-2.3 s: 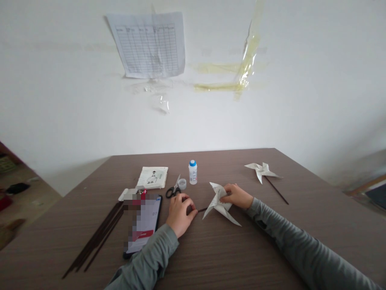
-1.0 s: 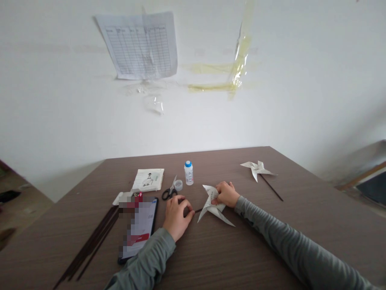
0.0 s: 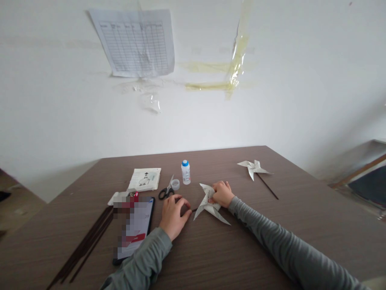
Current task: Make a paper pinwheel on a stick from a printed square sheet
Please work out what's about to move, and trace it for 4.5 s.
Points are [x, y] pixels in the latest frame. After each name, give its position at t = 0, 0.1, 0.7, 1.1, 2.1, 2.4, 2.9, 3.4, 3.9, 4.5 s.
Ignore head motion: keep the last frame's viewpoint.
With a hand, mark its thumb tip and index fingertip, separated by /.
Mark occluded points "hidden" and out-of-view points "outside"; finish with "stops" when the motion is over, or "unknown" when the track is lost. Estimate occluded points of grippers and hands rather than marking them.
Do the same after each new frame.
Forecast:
white paper pinwheel on a brown stick: [208, 201] [208, 201] [207, 200] [207, 199] [207, 200] [207, 199] [211, 191] [210, 187] [203, 172] [213, 170]
left hand: [186, 210]/[188, 208] [186, 210]/[189, 208] [186, 210]/[188, 208] [185, 210]/[188, 208] [185, 210]/[189, 208] [183, 210]/[186, 208] [182, 210]/[184, 211] [184, 208]/[186, 212] [183, 199]/[184, 202] [197, 202]/[200, 204]
right hand: [208, 203]/[208, 200] [209, 203]/[208, 200] [203, 202]/[209, 203] [204, 202]/[208, 199] [209, 201]/[208, 198] [209, 201]/[209, 199] [206, 191]/[211, 191] [209, 185]/[213, 186] [207, 187]/[209, 190] [204, 188]/[205, 189]

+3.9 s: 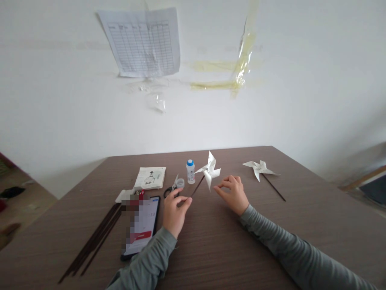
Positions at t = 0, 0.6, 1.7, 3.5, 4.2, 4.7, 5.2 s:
white paper pinwheel on a brown stick: [209, 172] [218, 169] [221, 174] hidden [249, 166] stops
left hand: [188, 198]/[190, 202] [202, 201]/[205, 203] [199, 208]/[202, 206] [195, 214]/[198, 201] [195, 214]/[199, 201] [196, 214]/[198, 201] [170, 193]/[173, 190]
right hand: [212, 187]/[215, 189] [209, 188]/[210, 189] [229, 187]/[229, 188] unknown

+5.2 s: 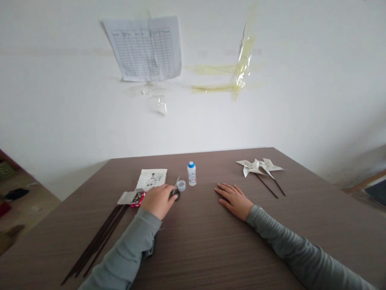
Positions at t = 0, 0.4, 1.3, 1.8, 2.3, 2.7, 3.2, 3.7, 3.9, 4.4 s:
printed square paper sheet: [152, 178] [152, 178] [153, 178] [155, 179] [161, 181] [167, 184] [181, 200] [184, 201] [187, 204] [198, 207]
left hand: [172, 195]/[176, 192] [159, 187]/[162, 183] [156, 188]/[159, 191] [157, 186]/[158, 188] [159, 182]/[161, 186] [168, 186]/[171, 192] [190, 212]/[191, 215] [189, 215]/[193, 205] [192, 217]/[197, 207] [198, 222]/[203, 209]

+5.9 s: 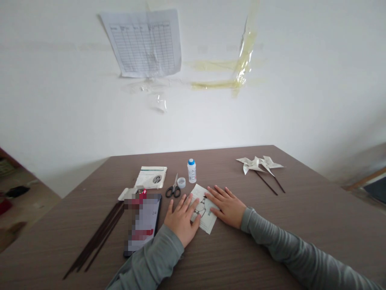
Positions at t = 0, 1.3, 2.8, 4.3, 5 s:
left hand: [192, 215]/[199, 199] [194, 214]/[199, 198] [200, 228]/[200, 206] [193, 209]/[193, 216] [190, 208]/[198, 202]
right hand: [210, 209]/[202, 194] [207, 214]/[199, 199] [220, 212]/[209, 203] [214, 200]/[218, 205] [216, 200]/[209, 200]

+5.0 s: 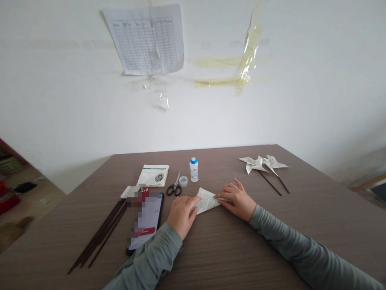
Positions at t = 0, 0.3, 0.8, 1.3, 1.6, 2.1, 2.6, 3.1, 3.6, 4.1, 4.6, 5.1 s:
left hand: [193, 207]/[201, 201] [196, 207]/[200, 205] [195, 206]/[200, 201] [195, 205]/[199, 200] [194, 204]/[198, 199] [193, 203]/[198, 199] [192, 202]/[197, 198] [192, 202]/[197, 197] [194, 200]/[197, 202] [199, 200]/[207, 195] stops

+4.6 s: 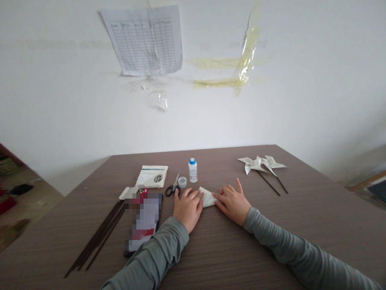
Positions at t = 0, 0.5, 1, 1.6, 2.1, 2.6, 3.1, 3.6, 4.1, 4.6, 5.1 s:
left hand: [198, 200]/[206, 195] [198, 201]/[206, 196] [201, 204]/[206, 196] [202, 205]/[205, 195] [201, 205]/[204, 195] [200, 204]/[203, 195] [201, 204]/[204, 195] [204, 206]/[205, 196] [196, 208]/[201, 196] [187, 211]/[194, 201] [177, 213]/[187, 199]
right hand: [215, 199]/[209, 195] [215, 200]/[209, 195] [212, 198]/[212, 195] [212, 203]/[213, 193] [224, 203]/[221, 188] [232, 204]/[221, 186] [217, 199]/[213, 191] [209, 206]/[209, 192] [210, 206]/[203, 196] stops

